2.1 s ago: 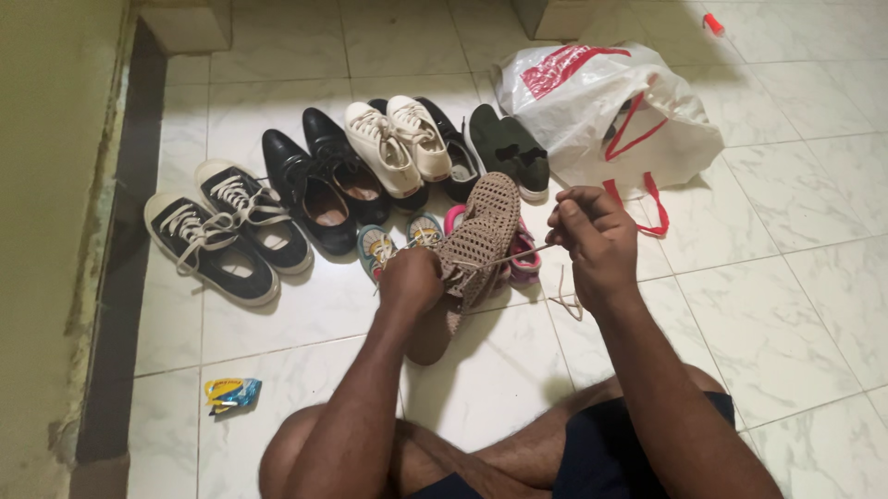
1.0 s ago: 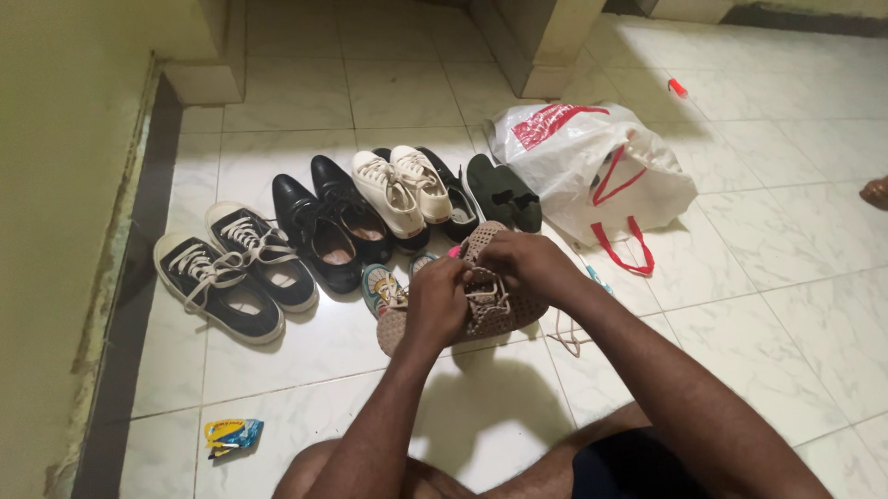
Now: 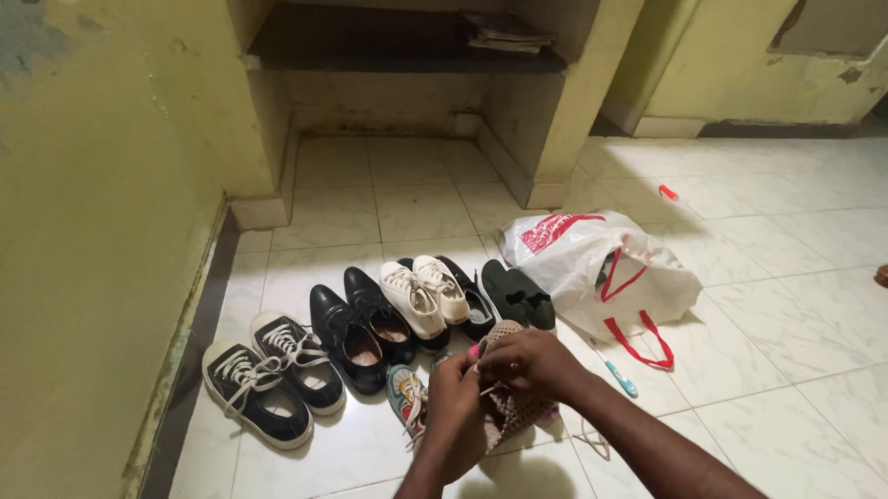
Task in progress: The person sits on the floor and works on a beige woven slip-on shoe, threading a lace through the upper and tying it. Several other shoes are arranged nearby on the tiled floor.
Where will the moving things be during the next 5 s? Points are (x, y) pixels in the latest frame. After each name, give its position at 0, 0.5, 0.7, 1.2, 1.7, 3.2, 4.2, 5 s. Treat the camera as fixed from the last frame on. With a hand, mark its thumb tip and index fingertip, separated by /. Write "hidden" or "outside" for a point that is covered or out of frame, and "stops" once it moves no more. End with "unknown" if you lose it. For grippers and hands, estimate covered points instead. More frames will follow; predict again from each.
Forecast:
beige woven slip-on shoe: (497, 413) (501, 421) (498, 417) (484, 383) (498, 370) (495, 381) (492, 404) (494, 406)
beige shoelace: (490, 387) (490, 396) (492, 393) (467, 400) (495, 359) (495, 376) stops
left hand: (476, 364)/(493, 364) (476, 373)/(485, 374) (477, 369)/(485, 369) (444, 347)/(456, 354) (462, 347)/(465, 349) (472, 360)/(476, 356) (476, 365)/(478, 370) (477, 363)/(479, 366)
right hand: (496, 378)/(481, 367) (499, 388)/(482, 376) (491, 377)/(486, 368) (483, 481)/(485, 478) (516, 408)/(504, 390) (518, 374)/(510, 365) (513, 385)/(515, 367) (512, 388)/(503, 376)

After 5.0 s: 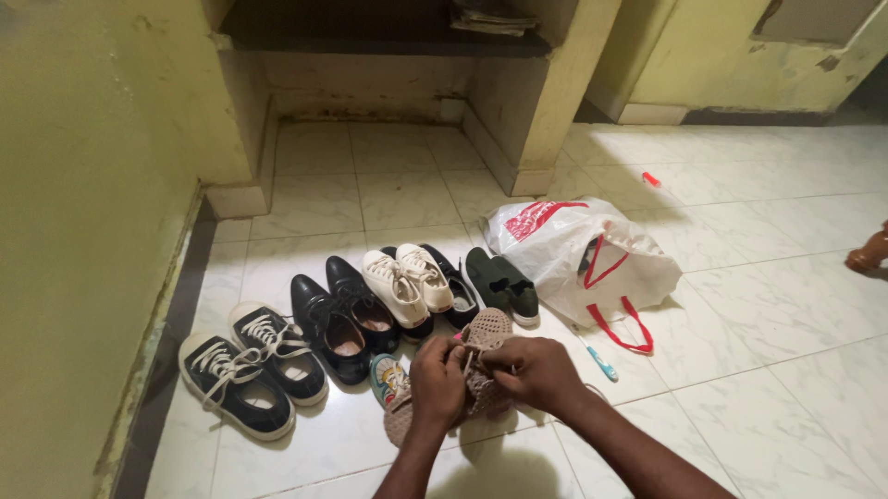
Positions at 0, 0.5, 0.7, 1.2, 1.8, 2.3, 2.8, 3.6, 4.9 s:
beige shoelace: (472, 365) (475, 366) (475, 364) (474, 357) (504, 349) (493, 367) (475, 382) stops
left hand: (458, 349)/(459, 351) (457, 351)/(458, 355) (459, 353)/(459, 355) (452, 351)/(452, 353) (453, 353)/(441, 359) (471, 404)/(463, 388) (472, 385)/(466, 384) (464, 390)/(472, 372) (471, 395)/(471, 387)
right hand: (492, 372)/(483, 360) (497, 380)/(494, 371) (501, 377)/(504, 365) (527, 344)/(516, 353) (546, 314)/(534, 306) (527, 329)/(521, 318) (490, 388)/(490, 379) (484, 383)/(485, 377) (489, 398)/(488, 389)

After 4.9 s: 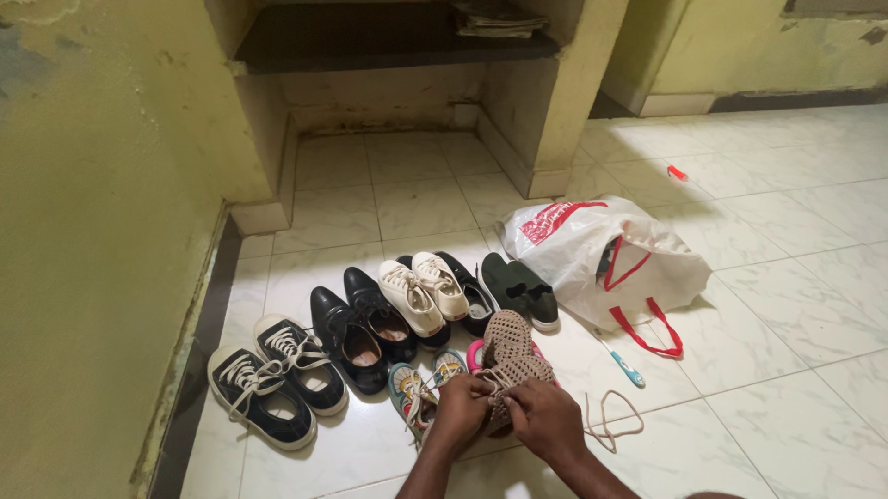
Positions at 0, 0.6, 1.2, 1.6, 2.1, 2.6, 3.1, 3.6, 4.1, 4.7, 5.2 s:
beige woven slip-on shoe: (505, 391) (504, 391) (512, 394) (563, 415) (572, 415) (587, 393) (636, 368) (575, 380) (572, 376) (562, 370) (535, 399)
beige shoelace: (495, 388) (494, 390) (510, 387) (544, 410) (564, 414) (554, 392) (591, 382) (556, 386) (550, 372) (563, 394) (537, 393)
left hand: (492, 400)/(492, 392) (495, 399)/(494, 391) (492, 391)/(494, 392) (524, 406)/(529, 405) (540, 409)/(543, 415) (531, 405)/(533, 409) (519, 428)/(518, 432) (554, 408)/(534, 384) (543, 402)/(544, 396) (569, 446)/(563, 451) (523, 402)/(526, 418)
right hand: (510, 403)/(508, 394) (503, 406)/(502, 395) (500, 437)/(554, 402) (538, 440)/(555, 399) (565, 439)/(553, 406) (622, 379)/(582, 361) (672, 364)/(609, 344) (606, 379)/(549, 370) (598, 381)/(542, 367) (585, 387)/(549, 383) (556, 396)/(531, 392)

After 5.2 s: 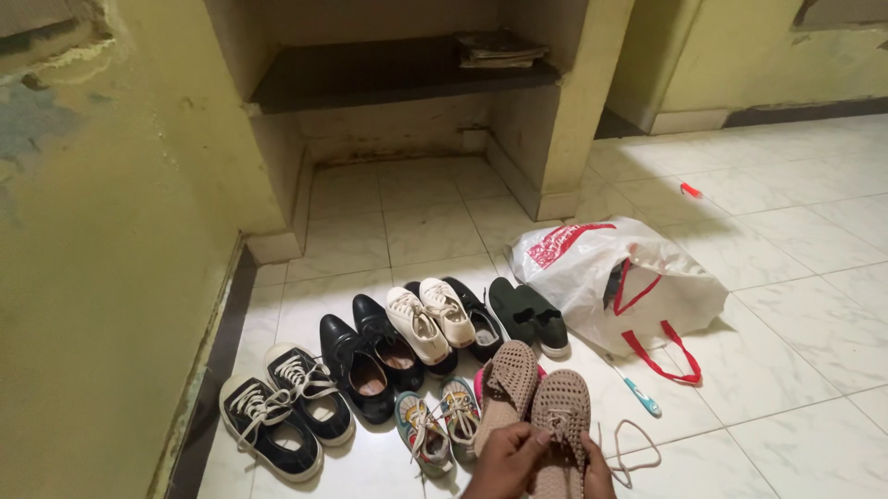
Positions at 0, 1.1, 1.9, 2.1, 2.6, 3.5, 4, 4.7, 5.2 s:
beige woven slip-on shoe: (559, 432) (494, 435) (509, 442) (513, 442) (504, 439) (499, 441) (503, 464) (493, 478) (518, 459)
beige shoelace: (559, 427) (501, 400) (511, 426) (520, 419) (532, 406) (537, 401) (517, 406) (522, 390) (522, 402)
left hand: (545, 437)/(548, 454) (488, 393)/(508, 414) (504, 412)/(508, 402) (510, 413)/(509, 405) (497, 390)/(511, 406) (477, 417)/(486, 413) (493, 412)/(497, 397) (500, 427)/(518, 409) (520, 406)/(527, 394)
right hand: (582, 428)/(556, 423) (516, 406)/(508, 401) (517, 411)/(509, 392) (524, 400)/(532, 364) (538, 388)/(531, 380) (549, 391)/(542, 372) (524, 391)/(517, 392) (538, 355)/(527, 355) (530, 422)/(522, 413)

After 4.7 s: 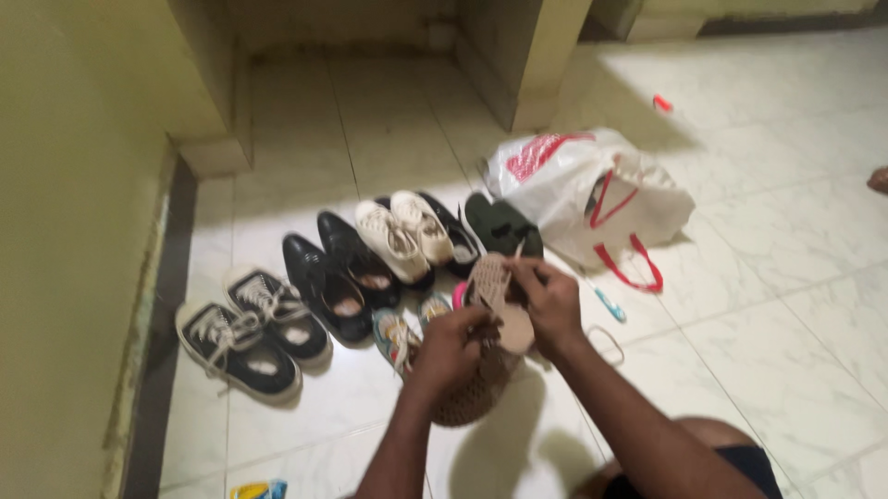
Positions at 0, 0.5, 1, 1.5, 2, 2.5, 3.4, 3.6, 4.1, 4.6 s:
beige woven slip-on shoe: (472, 385) (493, 366) (493, 369) (496, 370) (497, 370) (492, 368) (500, 363) (497, 365) (500, 368) (507, 346)
beige shoelace: (499, 302) (497, 313) (494, 327) (496, 325) (488, 324) (479, 333) (512, 336) (522, 336) (517, 344) (536, 334)
left hand: (477, 338)/(495, 320) (497, 317)/(504, 306) (487, 319)/(493, 307) (491, 320)/(487, 311) (480, 331)/(482, 328) (480, 325)/(481, 332) (471, 344)/(461, 337) (470, 359)/(462, 344) (478, 371)/(466, 347) (513, 348)/(506, 340)
right hand: (517, 267)/(504, 268) (504, 332)/(494, 324) (500, 334)/(497, 326) (498, 340)/(495, 330) (493, 333)/(497, 327) (488, 342)/(490, 338) (559, 308)/(565, 331) (568, 307)/(575, 333) (572, 302)/(570, 326) (575, 313)/(557, 330)

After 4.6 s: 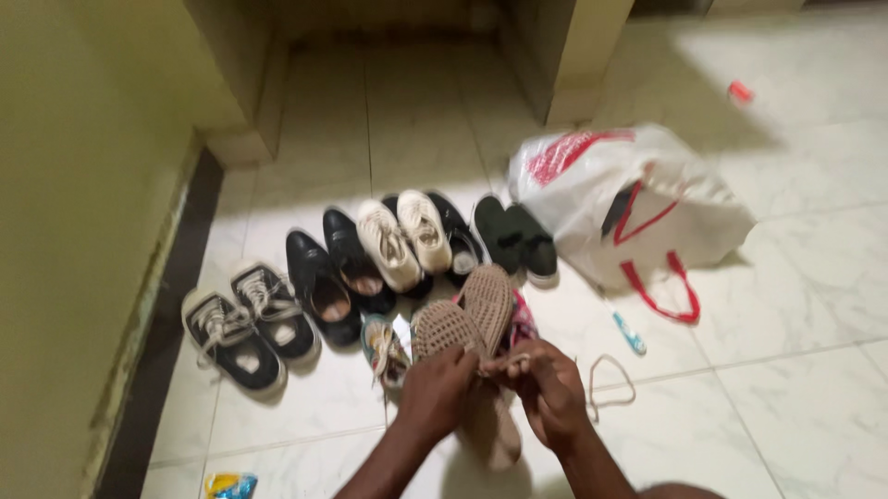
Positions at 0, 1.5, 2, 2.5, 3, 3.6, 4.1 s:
beige woven slip-on shoe: (465, 374) (478, 337) (467, 337) (465, 336) (461, 337) stops
beige shoelace: (499, 365) (477, 326) (466, 336) (461, 343) stops
left hand: (477, 376)/(470, 366) (479, 353)/(480, 332) (451, 341)/(455, 336) (439, 353)/(443, 353) (447, 314)/(445, 308) (443, 354)/(445, 341) (441, 354)/(441, 350)
right hand: (541, 349)/(521, 365) (487, 337)/(489, 328) (484, 331)/(489, 323) (478, 335)/(481, 336) (471, 342)/(473, 338) stops

